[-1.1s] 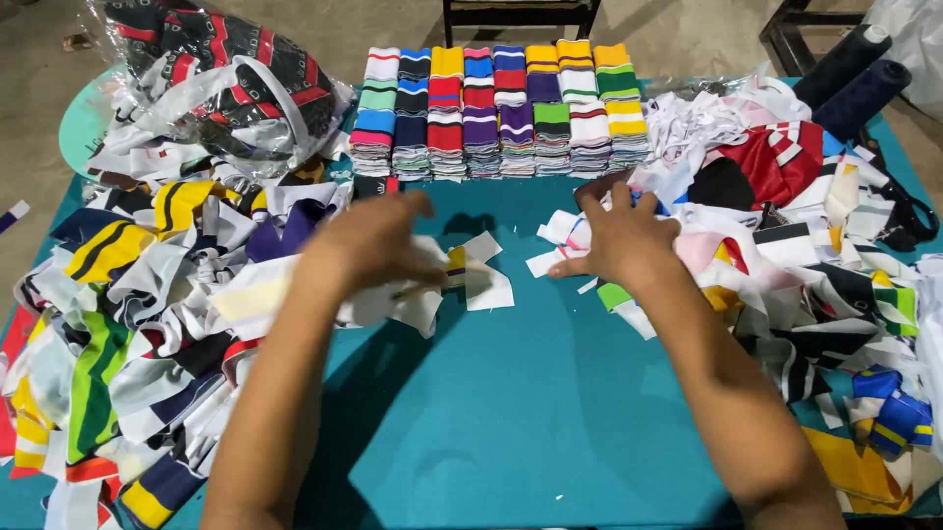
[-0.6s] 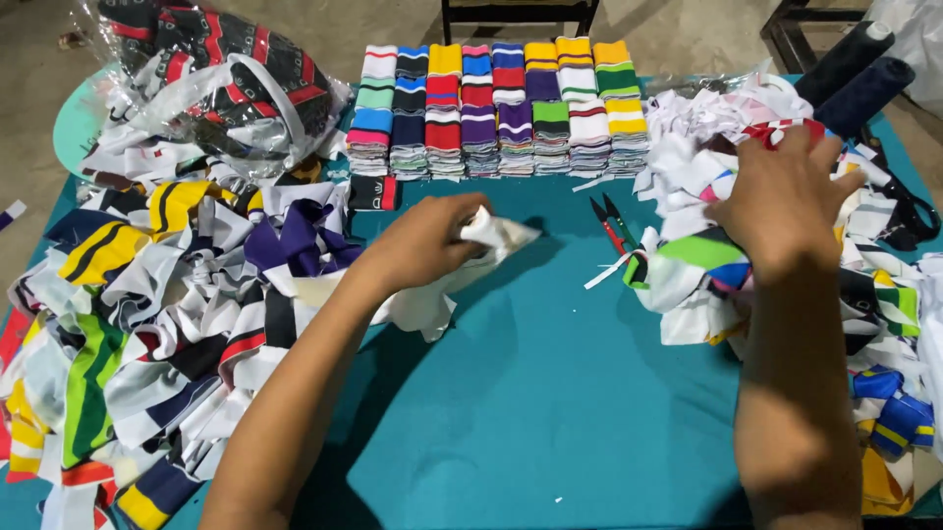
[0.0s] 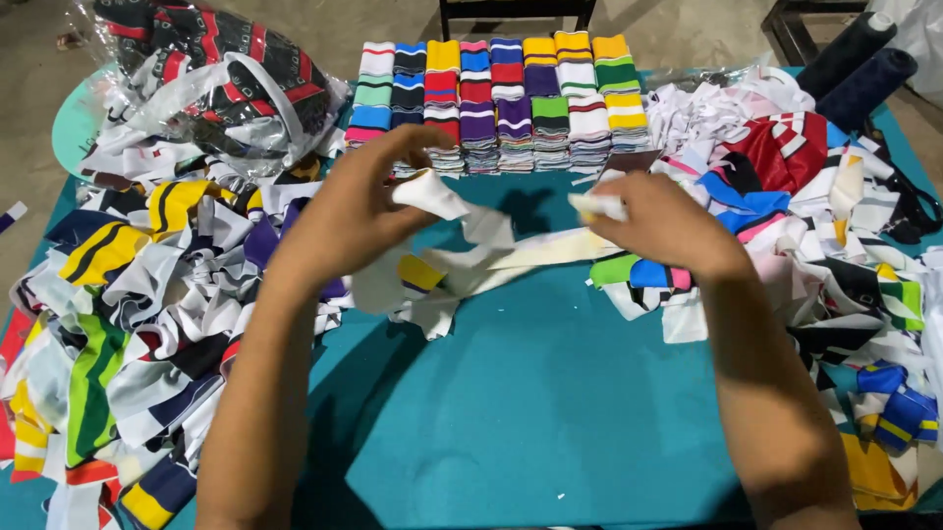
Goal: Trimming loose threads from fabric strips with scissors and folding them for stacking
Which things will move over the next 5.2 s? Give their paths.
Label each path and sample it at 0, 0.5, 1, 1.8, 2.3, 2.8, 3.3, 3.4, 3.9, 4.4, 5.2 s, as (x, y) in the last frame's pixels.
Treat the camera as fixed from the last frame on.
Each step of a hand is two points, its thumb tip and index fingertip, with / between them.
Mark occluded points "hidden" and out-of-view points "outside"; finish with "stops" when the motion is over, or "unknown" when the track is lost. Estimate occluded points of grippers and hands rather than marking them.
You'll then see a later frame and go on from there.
white fabric strip with yellow and purple stripes: (454, 258) (448, 247) (440, 246) (415, 265) (394, 273) (381, 268) (460, 266) (466, 264) (462, 262) (468, 263) (502, 275)
red and green thread snips: (620, 220) (620, 220) (620, 220) (620, 220) (620, 220) (620, 220) (620, 220) (620, 220) (620, 220) (619, 214) (572, 201)
bunch of multicolored fabric scraps: (656, 265) (656, 265) (656, 265) (656, 265) (656, 265) (656, 265) (633, 242) (640, 229) (718, 169) (716, 180) (716, 180)
left hand: (443, 217)/(457, 147) (447, 206)/(466, 174) (401, 206)/(415, 178) (182, 211)/(202, 202) (64, 173)/(56, 153) (33, 149)/(47, 144) (428, 276)/(440, 252) (439, 287)/(450, 266) (423, 257)/(424, 252) (427, 278)/(450, 239) (486, 311)/(536, 254)
right hand: (587, 238)/(577, 216) (466, 283)/(484, 264) (531, 287)/(512, 286) (860, 126)/(858, 121) (911, 175)/(918, 170) (925, 161)/(936, 157) (616, 262)/(655, 188) (643, 261)/(658, 198) (767, 191)/(778, 138) (633, 245)/(640, 232) (550, 245)/(523, 207)

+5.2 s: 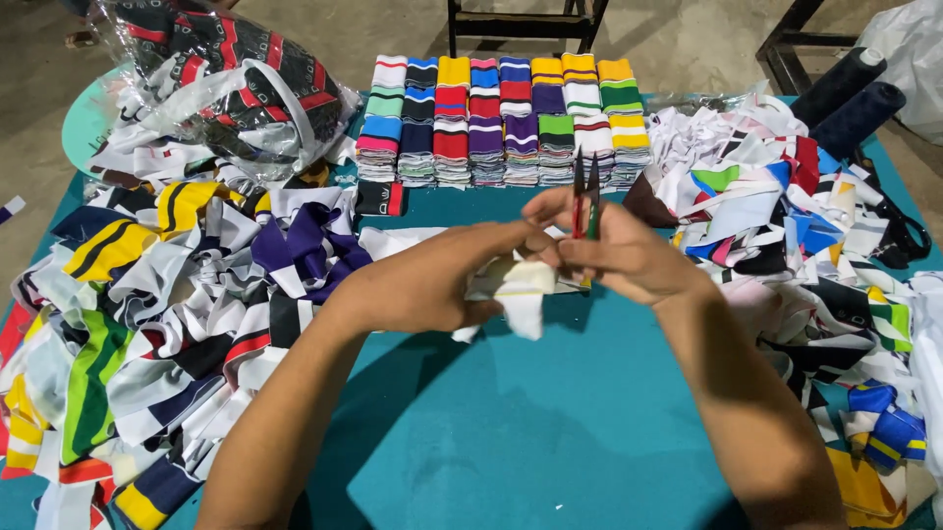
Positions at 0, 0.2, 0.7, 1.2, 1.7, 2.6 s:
white fabric strip with yellow and purple stripes: (513, 283) (510, 268) (516, 255) (487, 285) (528, 249) (525, 248)
red and green thread snips: (585, 213) (581, 221) (640, 210) (630, 207) stops
left hand: (497, 317)/(549, 263) (498, 280)/(541, 242) (474, 262)/(482, 264) (481, 200)/(506, 246) (505, 236)/(514, 268) (528, 234)/(530, 238)
right hand: (560, 255)/(534, 218) (531, 270)/(520, 247) (595, 208)/(612, 255) (531, 293)/(547, 302) (565, 247)/(547, 223) (571, 257)/(564, 216)

